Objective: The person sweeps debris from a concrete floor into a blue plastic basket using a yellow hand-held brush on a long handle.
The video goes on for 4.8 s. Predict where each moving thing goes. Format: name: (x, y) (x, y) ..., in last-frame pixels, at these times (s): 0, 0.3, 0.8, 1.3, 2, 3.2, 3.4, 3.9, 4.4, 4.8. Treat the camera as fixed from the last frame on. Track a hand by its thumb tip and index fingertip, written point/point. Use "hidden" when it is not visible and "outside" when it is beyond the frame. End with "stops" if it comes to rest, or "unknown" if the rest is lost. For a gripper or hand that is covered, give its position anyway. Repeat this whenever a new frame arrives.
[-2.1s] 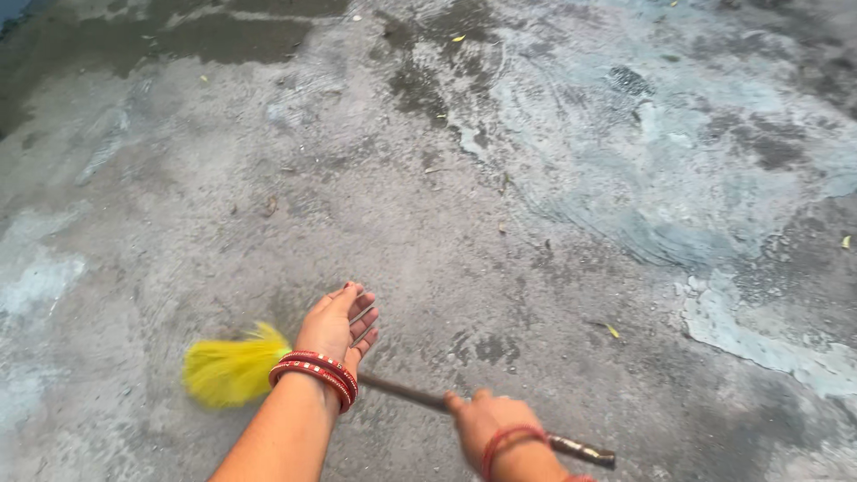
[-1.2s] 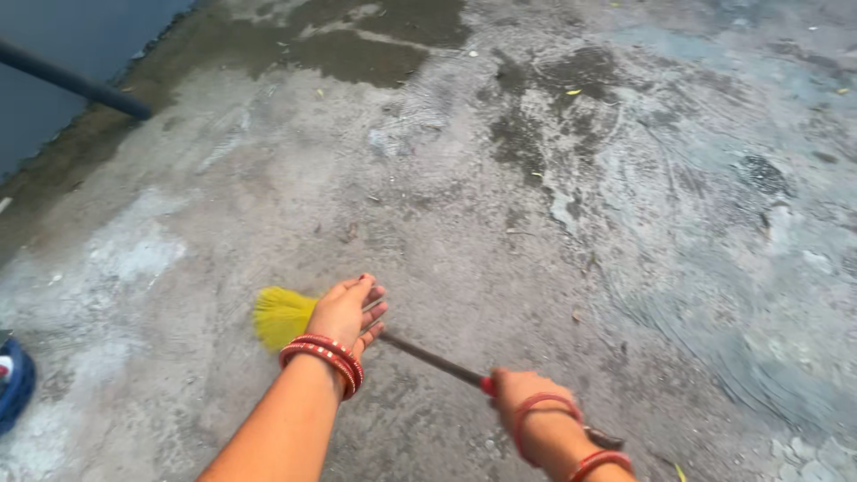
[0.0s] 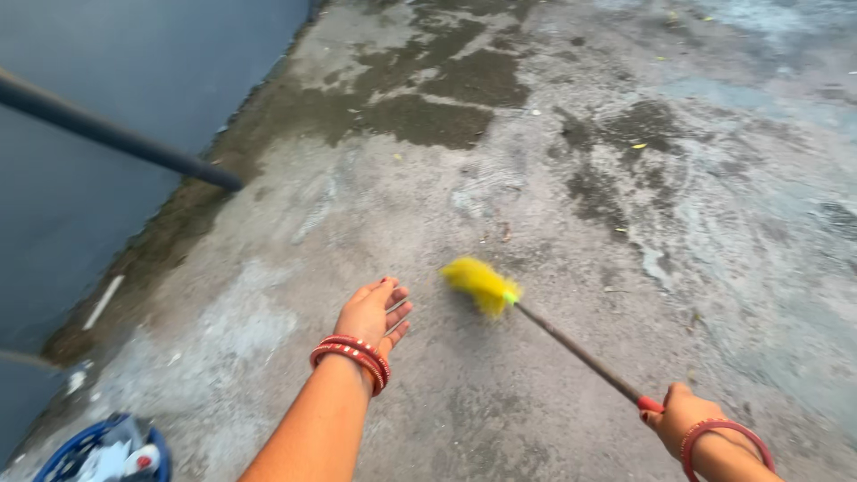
yellow brush with long metal handle: (557, 336) (496, 272) (457, 297) (451, 216) (438, 239) (394, 133) (347, 130) (376, 142) (291, 108) (297, 140)
left hand: (390, 282)/(395, 283) (412, 266)/(417, 269) (412, 225)/(416, 230) (381, 193)/(388, 201) (326, 165)/(332, 173) (303, 85)/(310, 93) (299, 84)/(306, 92) (281, 86)/(288, 95) (226, 73)/(234, 79) (216, 70)/(224, 77)
right hand: (641, 414)/(671, 410) (593, 382)/(601, 368) (540, 366)/(540, 359) (529, 308)/(534, 293) (495, 299)/(503, 308) (447, 174)/(454, 177) (410, 168)/(417, 169) (420, 170)/(429, 176) (348, 143)/(357, 148) (335, 167)/(345, 173)

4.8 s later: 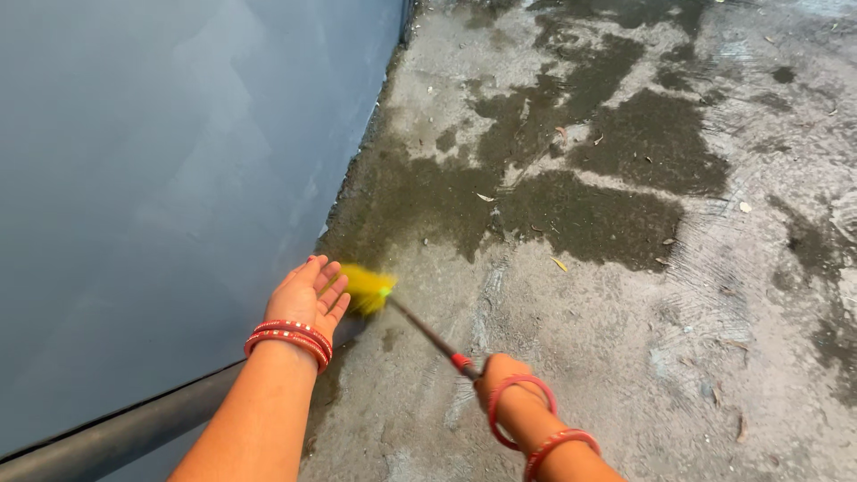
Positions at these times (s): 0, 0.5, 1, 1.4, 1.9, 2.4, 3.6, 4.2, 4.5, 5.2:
yellow brush with long metal handle: (415, 323) (455, 259) (345, 319) (337, 273) (392, 290) (390, 281) (589, 290) (609, 329) (736, 324) (743, 326)
left hand: (315, 261)/(323, 259) (321, 248)/(330, 248) (301, 265)/(308, 265) (251, 247)/(260, 248) (282, 250)/(291, 251) (318, 246)/(324, 246) (475, 248)/(476, 253) (574, 268)/(575, 273) (599, 270)/(595, 273) (638, 249)/(634, 252)
right hand: (482, 383)/(491, 383) (482, 357)/(493, 357) (384, 380)/(388, 367) (337, 381)/(345, 371) (411, 367)/(412, 365) (413, 374)/(420, 363) (586, 366)/(589, 366) (694, 444)/(699, 430) (786, 442)/(790, 436) (840, 441)/(837, 429)

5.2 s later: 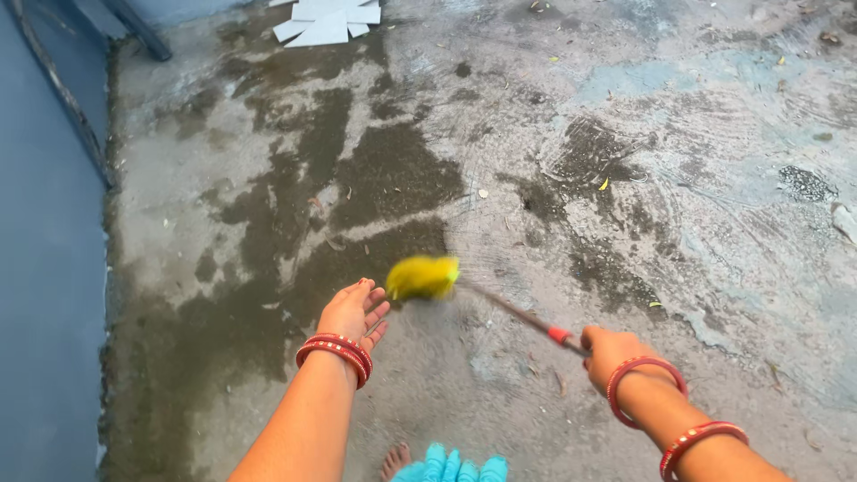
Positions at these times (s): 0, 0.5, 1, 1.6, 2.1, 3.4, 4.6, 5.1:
yellow brush with long metal handle: (494, 300) (377, 284) (462, 264) (438, 337) (554, 288) (575, 353) (654, 448) (695, 463)
left hand: (363, 283)/(370, 284) (315, 249)/(323, 253) (309, 247)/(317, 251) (359, 243)/(364, 248) (425, 256)/(432, 260) (475, 298)/(476, 299) (574, 342)/(570, 343) (614, 390)/(604, 387)
right hand: (586, 364)/(587, 352) (469, 355)/(471, 339) (493, 340)/(504, 332) (549, 396)/(550, 380) (619, 387)/(626, 375) (704, 434)/(701, 416) outside outside

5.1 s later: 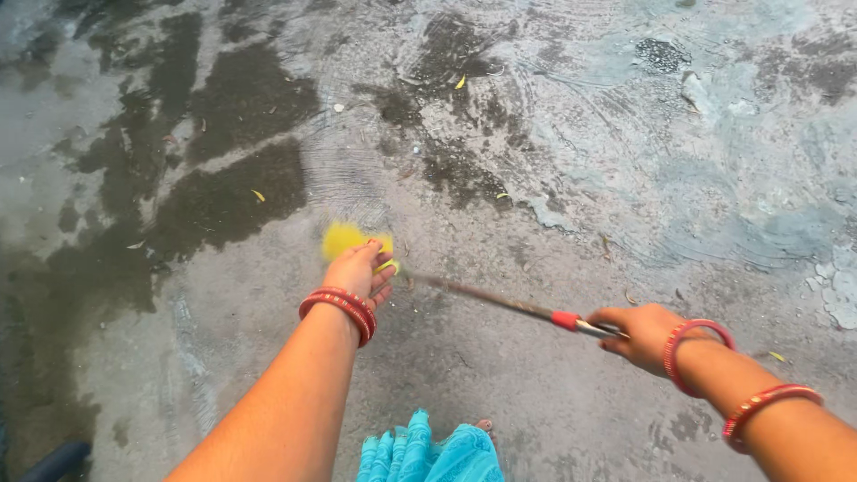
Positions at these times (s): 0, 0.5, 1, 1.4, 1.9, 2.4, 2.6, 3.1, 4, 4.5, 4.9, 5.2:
yellow brush with long metal handle: (469, 291) (537, 236) (554, 336) (623, 284) (613, 272) (548, 390) (510, 328) outside outside (761, 444) outside outside
left hand: (376, 243)/(380, 244) (407, 237)/(410, 239) (435, 240)/(436, 242) (483, 253)/(482, 254) (496, 293)/(494, 284) (477, 299)/(473, 300) (481, 303)/(478, 304) (586, 374)/(574, 372) (776, 421)/(750, 416) (813, 402)/(791, 401) outside/(845, 422) outside
right hand: (603, 345)/(592, 324) (655, 308)/(646, 287) (736, 396)/(712, 369) (766, 399)/(756, 366) (615, 401)/(623, 389) (531, 427)/(522, 433) (510, 423)/(504, 419) outside outside outside outside outside

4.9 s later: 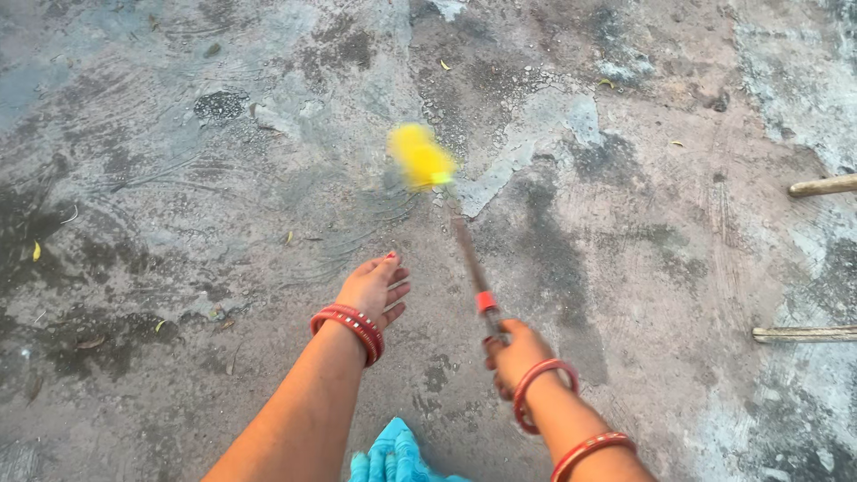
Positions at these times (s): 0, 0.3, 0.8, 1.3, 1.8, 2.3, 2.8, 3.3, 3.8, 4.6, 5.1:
yellow brush with long metal handle: (462, 236) (576, 295) (485, 240) (635, 226) (482, 149) (662, 141) (596, 135) (793, 134) (699, 132) (794, 108) (683, 6)
left hand: (395, 256)/(398, 264) (422, 248)/(425, 253) (448, 225)/(448, 229) (505, 176)/(503, 179) (505, 160)/(505, 167) (541, 138)/(539, 148) (596, 119)/(592, 128) (685, 108)/(676, 119) (663, 102)/(658, 109) (664, 68)/(660, 80) (690, 23)/(679, 40)
right hand: (489, 343)/(490, 330) (554, 350)/(554, 352) (558, 317)/(550, 308) (629, 260)/(630, 261) (560, 226)/(552, 212) (638, 200)/(636, 206) (649, 203)/(642, 195) (762, 187)/(764, 188) (733, 196)/(725, 194) (771, 136)/(772, 137) (726, 65)/(720, 62)

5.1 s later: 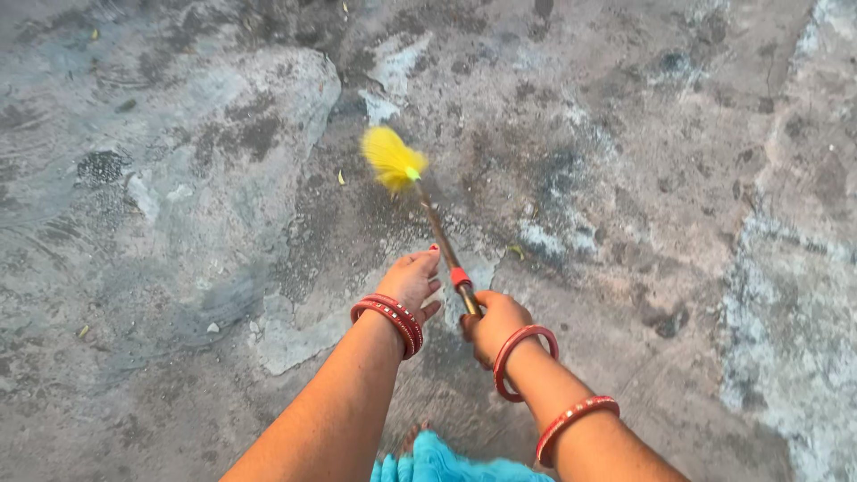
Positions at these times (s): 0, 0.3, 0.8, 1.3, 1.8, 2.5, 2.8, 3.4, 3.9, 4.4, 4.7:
yellow brush with long metal handle: (434, 221) (401, 179) (504, 182) (664, 226) (532, 175) (544, 159) (564, 70) (558, 88) outside (562, 23) outside
left hand: (435, 248)/(435, 256) (459, 214)/(467, 225) (561, 214)/(559, 220) (550, 184)/(545, 187) (522, 158)/(522, 163) (509, 92)/(508, 100) (512, 62)/(511, 70) (528, 36)/(525, 45) (526, 14)/(525, 23) outside/(511, 7) outside
right hand: (463, 317)/(469, 304) (510, 286)/(496, 263) (617, 247)/(612, 221) (657, 276)/(652, 279) (600, 240)/(593, 227) (560, 226)/(559, 211) (606, 143)/(604, 129) (605, 135)/(594, 132) (651, 46)/(651, 49) (610, 62)/(602, 66) (612, 3)/(607, 8)

